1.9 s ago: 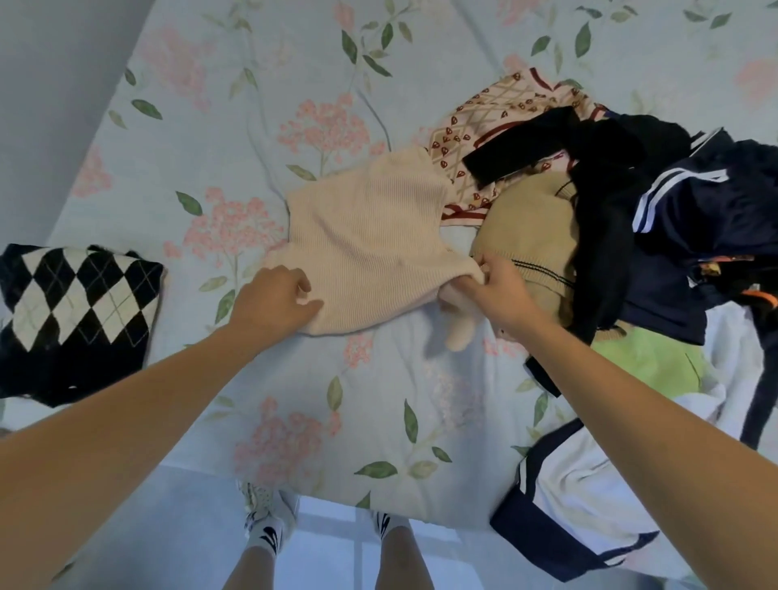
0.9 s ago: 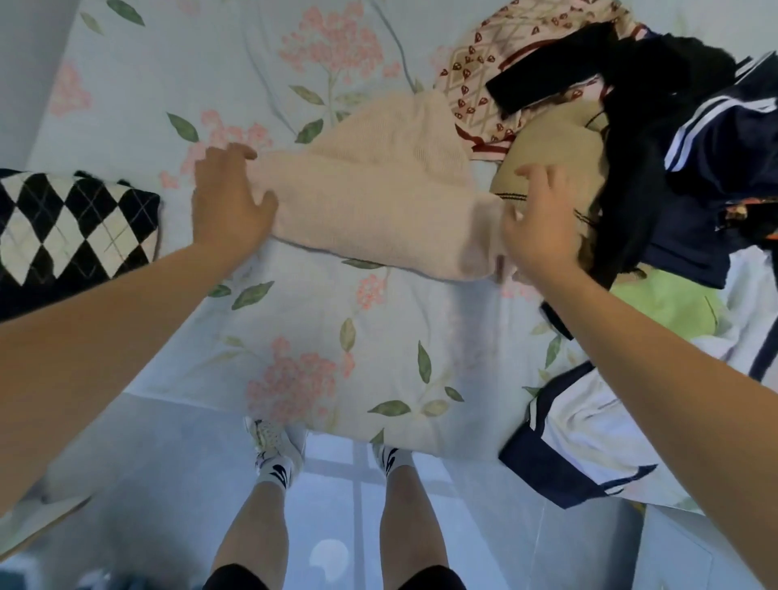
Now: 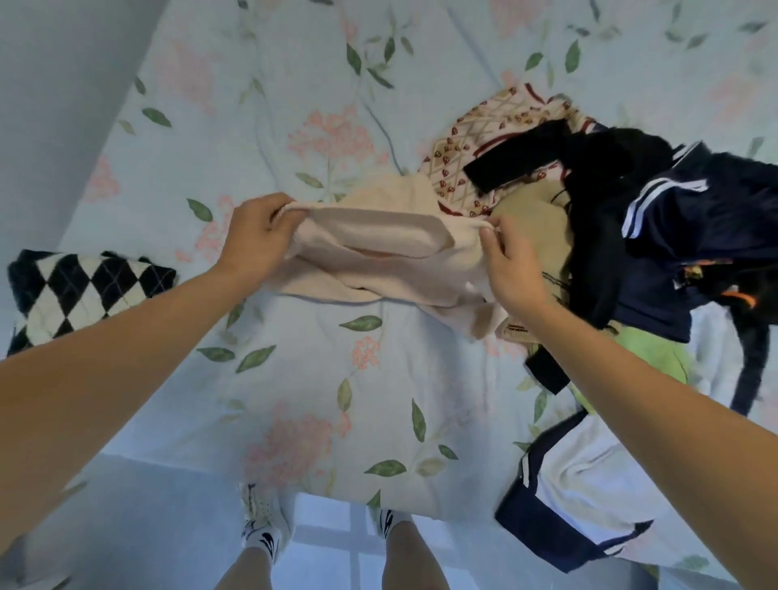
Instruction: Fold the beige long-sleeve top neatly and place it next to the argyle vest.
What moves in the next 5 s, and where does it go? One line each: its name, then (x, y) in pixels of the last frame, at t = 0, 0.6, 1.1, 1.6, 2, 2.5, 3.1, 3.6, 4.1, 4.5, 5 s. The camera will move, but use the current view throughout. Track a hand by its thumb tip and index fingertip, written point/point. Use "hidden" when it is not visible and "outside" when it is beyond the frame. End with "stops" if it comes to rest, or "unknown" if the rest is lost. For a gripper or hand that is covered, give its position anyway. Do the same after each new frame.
beige long-sleeve top: (383, 249) hidden hidden hidden hidden (412, 398) (369, 295) (372, 299) (387, 285) (404, 283) (409, 292)

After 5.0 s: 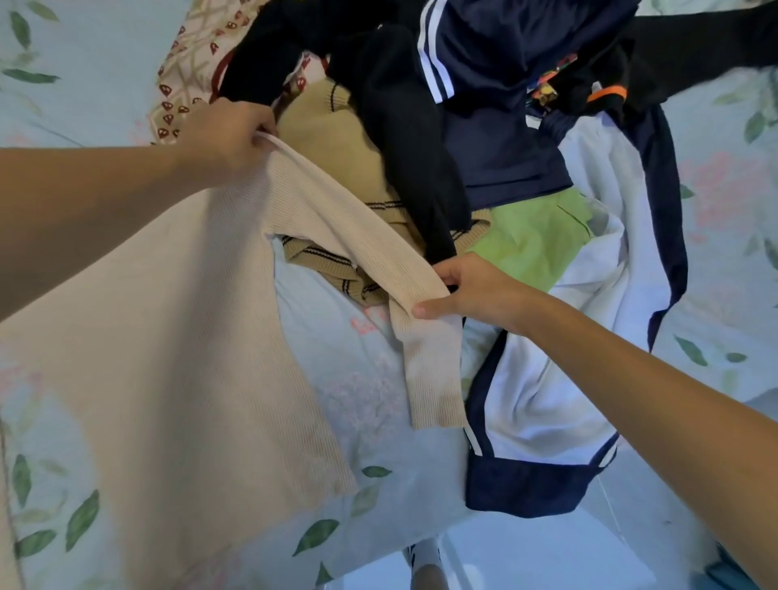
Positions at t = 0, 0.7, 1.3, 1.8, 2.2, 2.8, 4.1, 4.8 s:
beige long-sleeve top: (188, 347) (203, 365) (197, 368) (197, 371) (155, 363) (150, 364) (39, 400) (50, 422)
left hand: (266, 136)/(269, 138) (269, 153)/(261, 141) (548, 418)/(516, 362) (461, 367)/(453, 334) (337, 343)/(359, 326) outside/(16, 414) outside outside
right hand: (414, 313)/(408, 294) (478, 309)/(480, 318) (485, 318)/(505, 325) (459, 301)/(458, 316) (423, 300)/(389, 292) (297, 242)/(294, 241) outside outside

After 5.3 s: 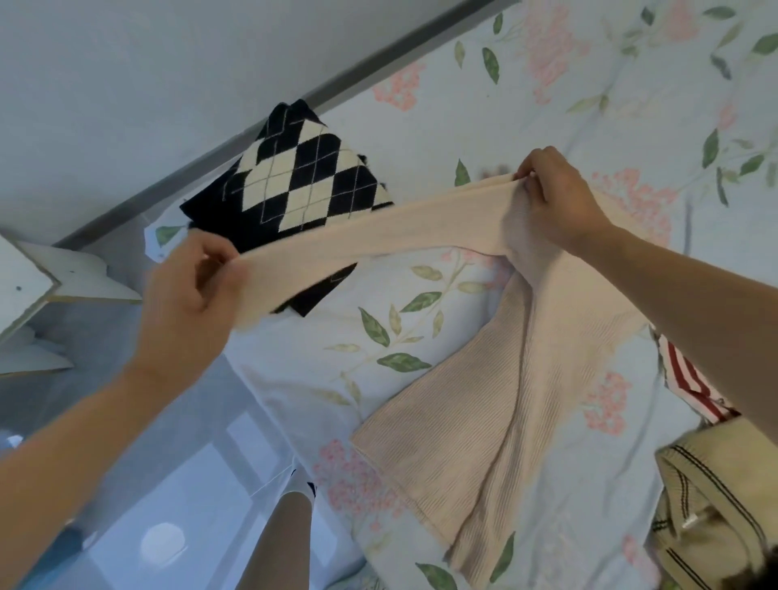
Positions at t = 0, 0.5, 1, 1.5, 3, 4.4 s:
beige long-sleeve top: (529, 347) (525, 337) (518, 356) (538, 357) (512, 362) (525, 334)
left hand: (244, 265)/(236, 270) (236, 177)/(234, 155) (500, 332)/(498, 340) (540, 398)/(519, 377) (401, 410)/(380, 422) (580, 171)/(574, 169)
right hand: (534, 183)/(524, 182) (526, 200)/(526, 193) (534, 276)/(523, 273) (545, 308)/(528, 299) (472, 472)/(474, 490) (583, 355)/(578, 362)

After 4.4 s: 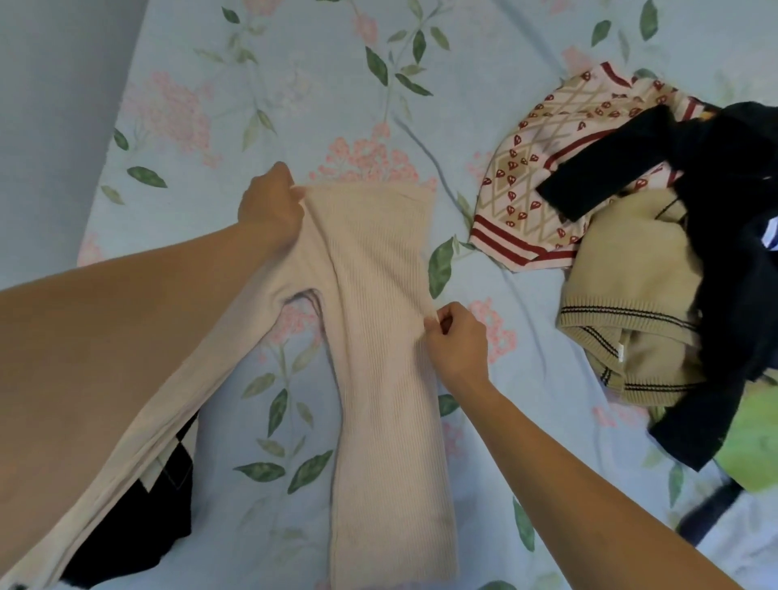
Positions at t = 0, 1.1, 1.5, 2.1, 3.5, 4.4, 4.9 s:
left hand: (291, 193)/(286, 194) (353, 299)/(345, 252) (179, 379)/(154, 342) (119, 461)/(69, 484) (135, 393)/(113, 373) (273, 276)/(260, 238) (302, 236)/(273, 206)
right hand: (433, 319)/(434, 328) (390, 308)/(402, 264) (248, 372)/(236, 320) (208, 417)/(177, 359) (225, 360)/(195, 315) (369, 241)/(367, 240) (429, 241)/(436, 211)

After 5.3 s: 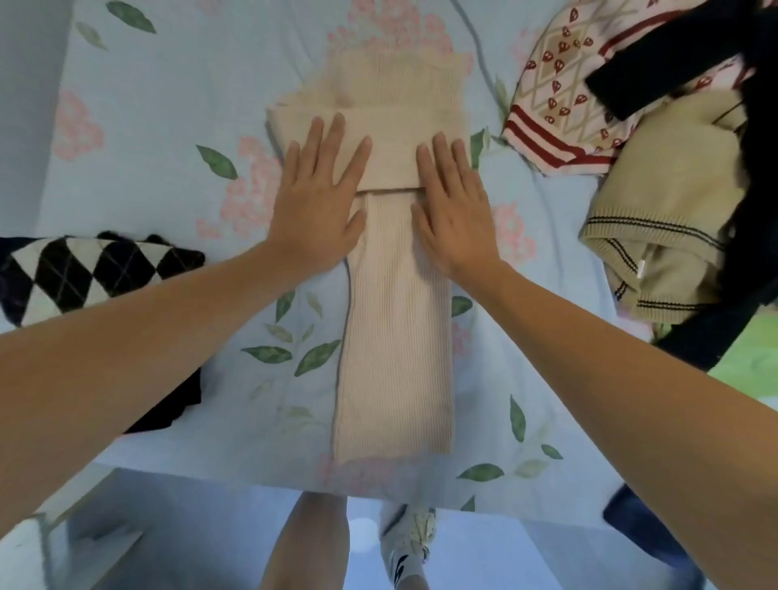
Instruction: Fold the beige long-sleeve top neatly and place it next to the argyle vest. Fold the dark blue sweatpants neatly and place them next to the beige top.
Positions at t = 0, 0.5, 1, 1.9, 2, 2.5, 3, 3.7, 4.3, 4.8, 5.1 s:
beige long-sleeve top: (395, 237) (395, 237) (388, 233) (392, 207) (386, 194) (386, 152) (385, 154) (353, 250) (314, 300) stops
left hand: (360, 211)/(363, 143) (317, 436)/(371, 402) (355, 377)/(349, 383) (349, 326)/(350, 314) (342, 248)/(336, 235) (340, 36)/outside (349, 106)/(265, 105) (318, 248)/(257, 222) (331, 374)/(313, 319) (481, 304)/(454, 249) (772, 253)/(754, 193)
right hand: (422, 195)/(432, 147) (464, 434)/(425, 413) (445, 365)/(458, 379) (448, 310)/(439, 296) (454, 232)/(451, 217) (429, 44)/(447, 2) (420, 102)/(480, 88) (392, 229)/(412, 210) (348, 336)/(338, 285) (553, 284)/(569, 218) outside

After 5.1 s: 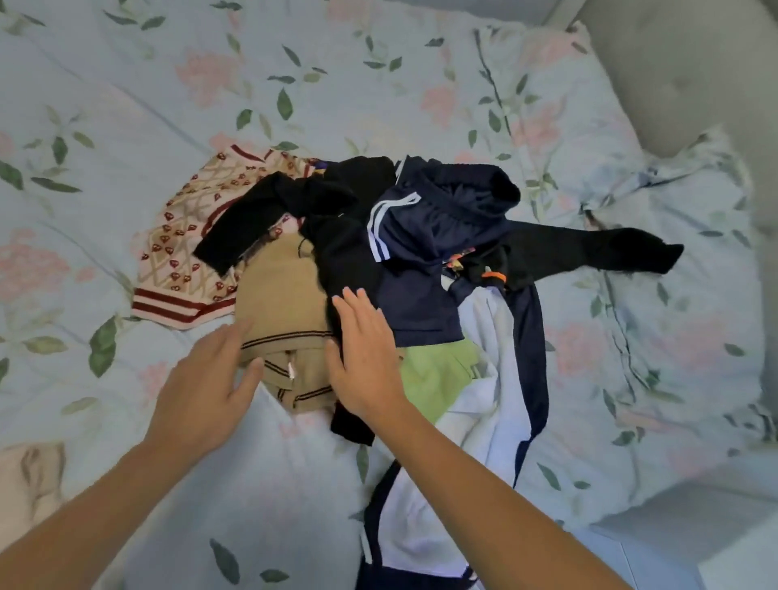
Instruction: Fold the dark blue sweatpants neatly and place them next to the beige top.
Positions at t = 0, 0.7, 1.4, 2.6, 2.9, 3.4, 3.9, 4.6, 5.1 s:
left hand: (259, 358)/(248, 318) (437, 255)/(438, 220) (465, 220)/(448, 216) unknown
right hand: (336, 339)/(341, 299) (525, 245)/(520, 208) (543, 208)/(538, 206) unknown

